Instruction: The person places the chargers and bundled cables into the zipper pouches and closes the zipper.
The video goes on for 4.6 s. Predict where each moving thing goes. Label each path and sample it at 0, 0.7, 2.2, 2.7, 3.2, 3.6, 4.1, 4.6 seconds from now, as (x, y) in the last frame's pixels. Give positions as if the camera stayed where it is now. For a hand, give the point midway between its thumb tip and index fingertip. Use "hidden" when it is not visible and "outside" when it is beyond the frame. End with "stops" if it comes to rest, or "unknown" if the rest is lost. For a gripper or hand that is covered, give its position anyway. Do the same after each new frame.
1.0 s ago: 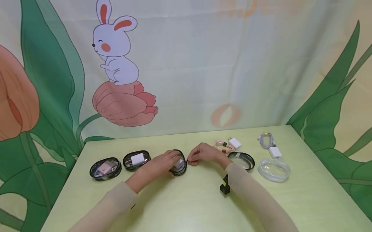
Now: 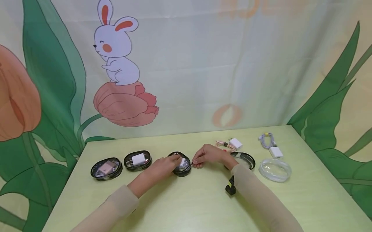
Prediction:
black-rimmed clear zipper pouch: (180, 164) (179, 158) (176, 156) stops
left hand: (176, 160) (175, 154) (174, 154) (177, 156) (184, 156) (190, 158) (199, 161) (208, 166)
right hand: (189, 159) (188, 154) (182, 159) (187, 156) (204, 147) (216, 143) (225, 139) (227, 139)

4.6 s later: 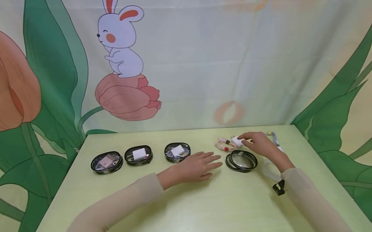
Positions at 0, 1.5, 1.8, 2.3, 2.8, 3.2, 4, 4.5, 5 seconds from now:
black-rimmed clear zipper pouch: (242, 161) (237, 162) (234, 161) (222, 159) (222, 161) (222, 161) (217, 158) (218, 157) (214, 156)
left hand: (209, 163) (218, 160) (219, 163) (220, 160) (221, 154) (220, 153) (213, 149) (213, 149) (211, 148)
right hand: (229, 138) (231, 142) (231, 142) (227, 140) (221, 139) (221, 140) (219, 140) (217, 143) (214, 143)

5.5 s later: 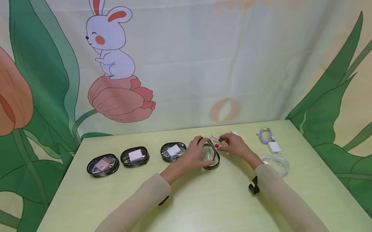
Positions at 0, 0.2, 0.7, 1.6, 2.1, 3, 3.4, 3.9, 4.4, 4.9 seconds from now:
bundled pink cable: (218, 142) (219, 142) (220, 154) (213, 154) (211, 153) (210, 154) stops
left hand: (205, 146) (205, 146) (205, 145) (204, 146) (203, 146) (200, 146) stops
right hand: (211, 141) (212, 140) (213, 150) (207, 150) stops

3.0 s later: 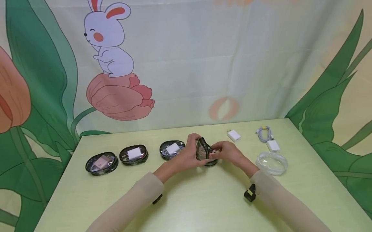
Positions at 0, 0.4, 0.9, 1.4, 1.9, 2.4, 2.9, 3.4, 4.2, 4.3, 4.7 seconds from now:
right hand: (203, 148) (203, 148) (205, 149) (204, 150) (205, 150) (204, 152) (204, 150) (203, 149) (223, 128) (224, 130) (224, 132)

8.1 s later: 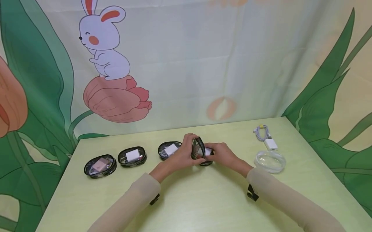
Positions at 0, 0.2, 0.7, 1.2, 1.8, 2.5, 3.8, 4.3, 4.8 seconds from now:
left hand: (195, 145) (196, 145) (197, 146) (202, 145) (204, 149) (197, 147) (198, 144) (202, 144) (199, 147)
right hand: (198, 148) (199, 147) (199, 148) (208, 140) (210, 140) (210, 144) (206, 152) (206, 151) (210, 147)

